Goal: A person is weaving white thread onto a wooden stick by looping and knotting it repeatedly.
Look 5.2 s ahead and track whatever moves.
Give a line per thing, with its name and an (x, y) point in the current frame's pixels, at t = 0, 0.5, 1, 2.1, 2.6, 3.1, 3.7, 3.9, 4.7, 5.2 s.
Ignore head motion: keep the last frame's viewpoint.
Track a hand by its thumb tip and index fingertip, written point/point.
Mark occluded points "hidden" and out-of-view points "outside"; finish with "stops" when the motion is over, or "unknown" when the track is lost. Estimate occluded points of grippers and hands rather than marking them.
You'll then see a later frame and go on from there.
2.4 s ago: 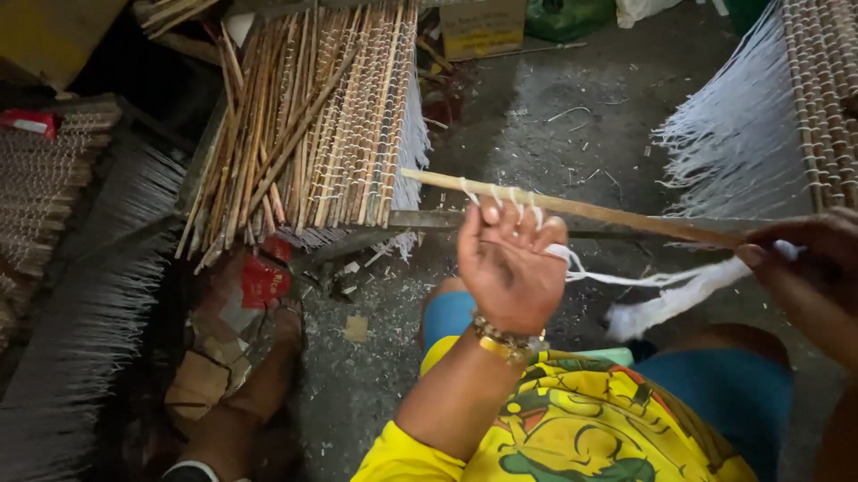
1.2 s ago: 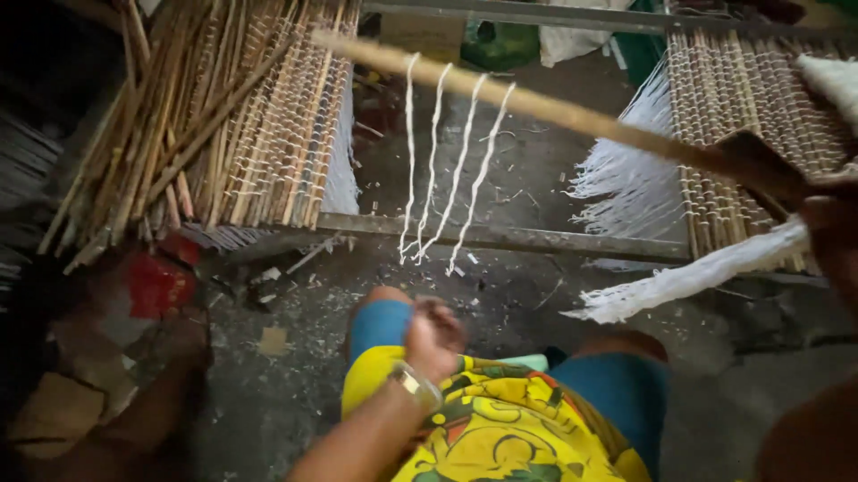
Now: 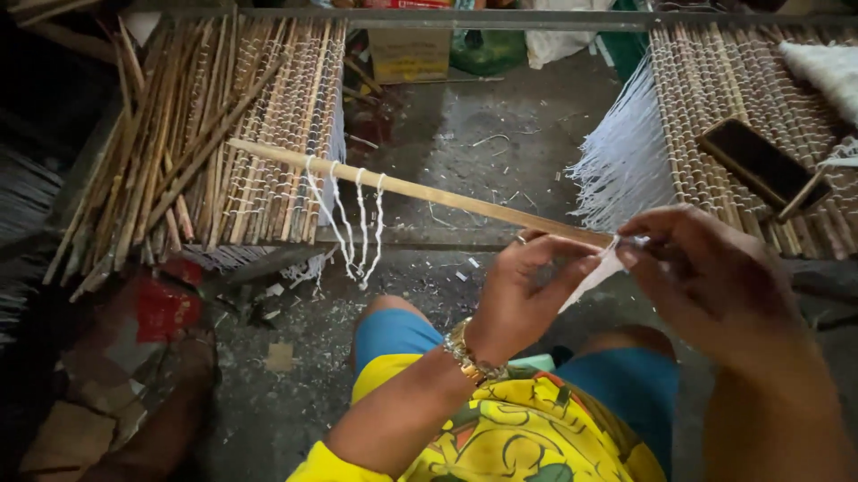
wooden stick with thread loops: (426, 194) (420, 188) (426, 186) (435, 186) (440, 184) (440, 193) (426, 192) (456, 197) (514, 114) (450, 199)
small bunch of white threads: (597, 272) (583, 285) (579, 277) (590, 278) (582, 278) (566, 287) (572, 281) (565, 280) (609, 232) (575, 309)
left hand: (592, 261)/(596, 255) (573, 253)/(577, 247) (560, 246)/(576, 246) (586, 261)/(589, 260) (554, 250)/(550, 227) (519, 235)/(527, 228) (478, 216)/(492, 249) (413, 203)/(429, 217) (399, 264)/(426, 289) (515, 301)/(521, 290)
right hand: (634, 256)/(632, 235) (615, 260)/(628, 243) (632, 243)/(620, 235) (632, 256)/(626, 235) (639, 254)/(636, 232) (625, 257)/(626, 233) (604, 260)/(604, 234) (623, 255)/(622, 234) (696, 162)/(702, 149) (623, 245)/(618, 221)

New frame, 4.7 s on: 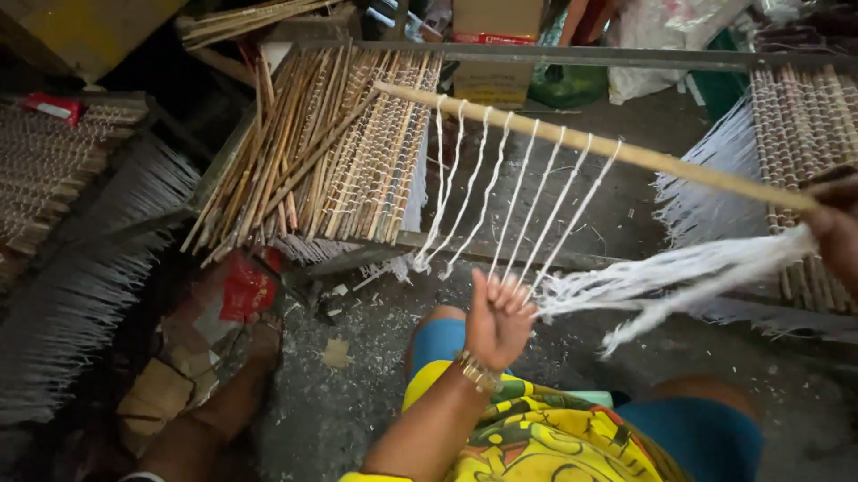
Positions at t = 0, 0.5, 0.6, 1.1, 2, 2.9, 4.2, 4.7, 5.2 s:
wooden stick with thread loops: (598, 145) (533, 215) (501, 239) (419, 256) (434, 245) (423, 241) (423, 226) (469, 238) (518, 191)
small bunch of white threads: (690, 270) (650, 336) (623, 345) (620, 350) (608, 369) (635, 347) (627, 350) (618, 351) (649, 319)
left hand: (470, 274)/(494, 301) (585, 321)/(593, 312) (601, 306)/(611, 294) (619, 342)/(614, 318) (535, 298)/(541, 282) (612, 330)/(590, 328) (534, 282)/(550, 315) (477, 262)/(485, 287) (455, 280)/(479, 320)
right hand: (800, 206)/(808, 193) (709, 277)/(705, 252) (683, 307)/(671, 283) (669, 324)/(644, 305) (639, 326)/(662, 319) (659, 330)/(659, 310) (657, 333)/(624, 290) (679, 322)/(662, 291) (748, 265)/(728, 240)

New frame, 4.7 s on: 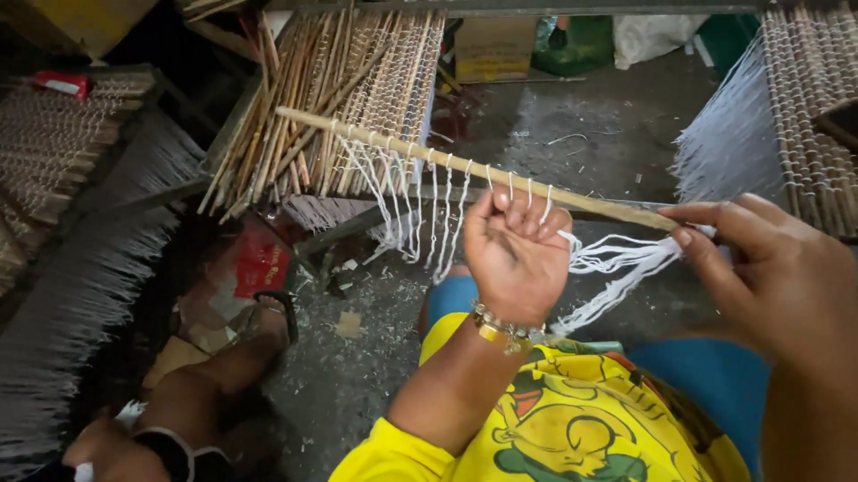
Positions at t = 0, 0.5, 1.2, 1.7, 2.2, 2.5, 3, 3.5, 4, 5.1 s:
wooden stick with thread loops: (480, 171) (527, 126) (482, 177) (448, 160) (444, 148) (431, 150) (456, 147) (455, 156) (436, 152) (534, 72)
small bunch of white threads: (627, 270) (658, 243) (643, 277) (646, 276) (660, 268) (665, 268) (649, 267) (637, 275) (636, 275) (711, 248)
left hand: (489, 189)/(497, 211) (466, 223)/(491, 258) (617, 227)/(636, 224) (601, 225)/(618, 228) (641, 246)/(638, 242) (670, 271)/(651, 245) (616, 225)/(638, 229) (615, 232)/(620, 220) (574, 216)/(586, 239) (486, 251)/(506, 278)
right hand: (687, 233)/(671, 210) (755, 177)/(736, 157) (701, 245)/(692, 232) (692, 245)/(685, 225) (709, 235)/(684, 220) (697, 234)/(682, 221) (697, 239)/(687, 217) (678, 241)/(694, 227) (681, 240)/(661, 216) (792, 144)/(794, 135)

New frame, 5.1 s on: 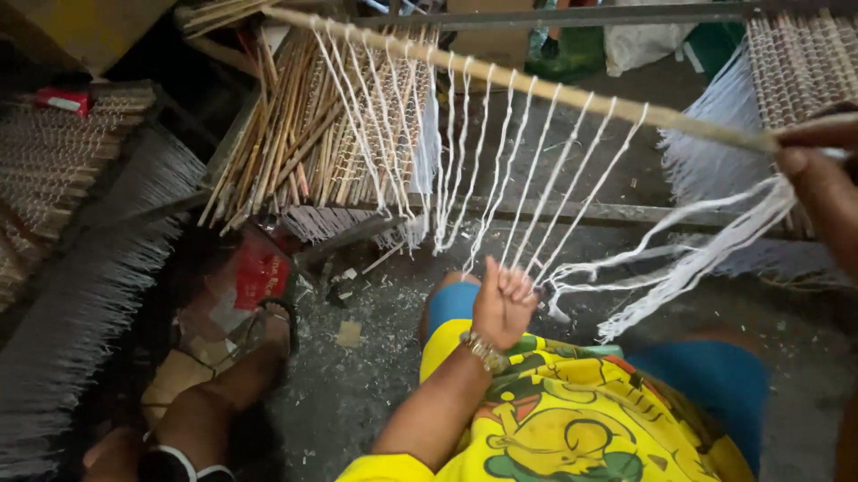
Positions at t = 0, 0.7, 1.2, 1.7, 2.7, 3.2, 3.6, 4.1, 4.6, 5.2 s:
wooden stick with thread loops: (526, 83) (501, 145) (495, 141) (435, 178) (398, 153) (414, 155) (418, 155) (346, 180) (355, 200) (343, 185)
small bunch of white threads: (704, 252) (672, 272) (678, 275) (630, 291) (639, 288) (643, 273) (642, 279) (636, 277) (655, 220) (687, 201)
left hand: (483, 259)/(504, 285) (593, 219)/(610, 169) (569, 208)/(577, 157) (615, 232)/(636, 219) (639, 266)/(631, 253) (624, 245)/(639, 248) (612, 241)/(630, 245) (522, 219)/(539, 216) (491, 245)/(509, 241) (586, 245)/(603, 240)
right hand: (778, 149)/(780, 140) (729, 212)/(721, 199) (730, 212)/(719, 193) (678, 251)/(664, 235) (682, 241)/(665, 226) (691, 242)/(664, 220) (691, 244)/(670, 219) (706, 255)/(686, 238) (673, 172)/(676, 175) (617, 260)/(591, 224)

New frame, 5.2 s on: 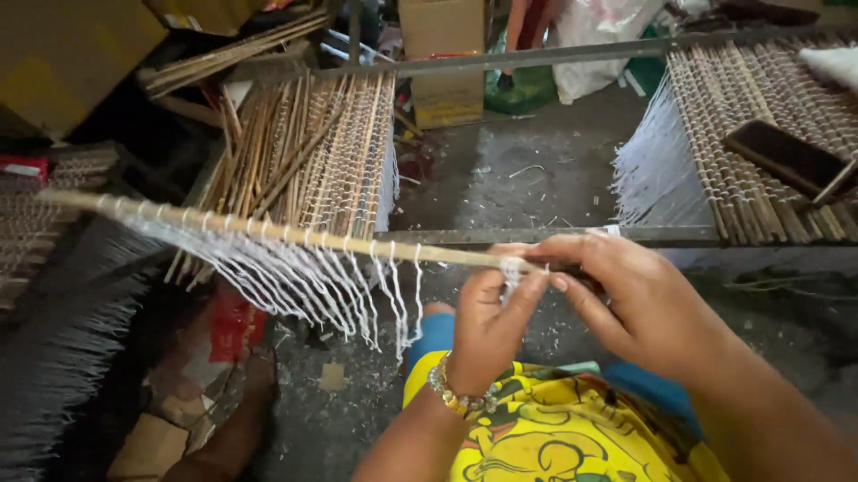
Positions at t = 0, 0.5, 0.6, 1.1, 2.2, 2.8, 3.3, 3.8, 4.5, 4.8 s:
wooden stick with thread loops: (298, 236) (309, 229) (310, 227) (318, 199) (542, 81) (593, 28) (667, 57) (716, 76) (699, 119) (688, 126)
left hand: (531, 272)/(547, 266) (522, 280)/(520, 270) (524, 271)/(522, 275) (483, 256)/(498, 271) (662, 157)/(695, 102) (647, 249)/(651, 224) (536, 379)/(546, 358) (518, 383)/(516, 364) stops
right hand: (558, 284)/(532, 253) (584, 271)/(555, 244) (585, 269)/(561, 249) (601, 267)/(561, 240) (825, 155)/(830, 123) outside outside (780, 149)/(774, 125) (720, 231)/(723, 187) (703, 232)/(703, 220)

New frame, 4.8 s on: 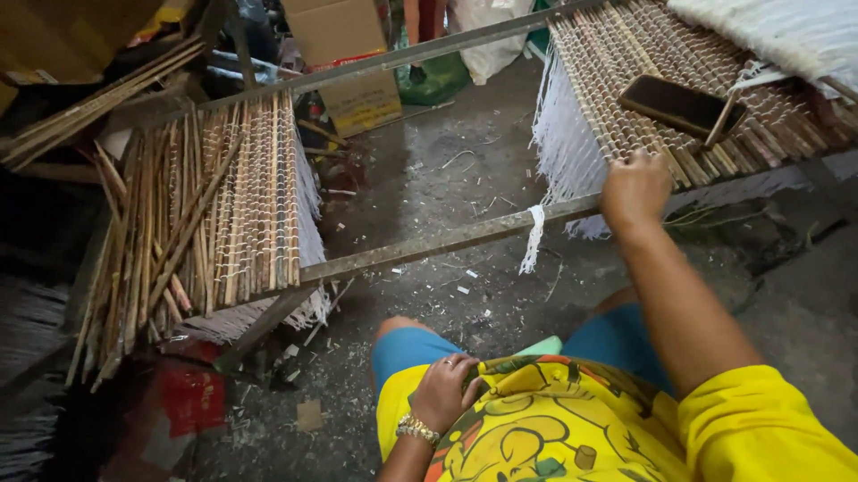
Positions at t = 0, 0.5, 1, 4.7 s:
wooden stick with thread loops: (582, 94) (590, 110) (590, 110) hidden
small bunch of white threads: (534, 237) (534, 237) (501, 221) (444, 247)
stick packed with thick white thread: (784, 29) (784, 29) (784, 29) (699, 284)
left hand: (483, 378)/(479, 360) (489, 374)/(486, 359) (478, 270)/(477, 243) (427, 243)/(432, 218)
right hand: (619, 190)/(617, 179) (523, 190)/(561, 189) (513, 192)/(514, 205) outside

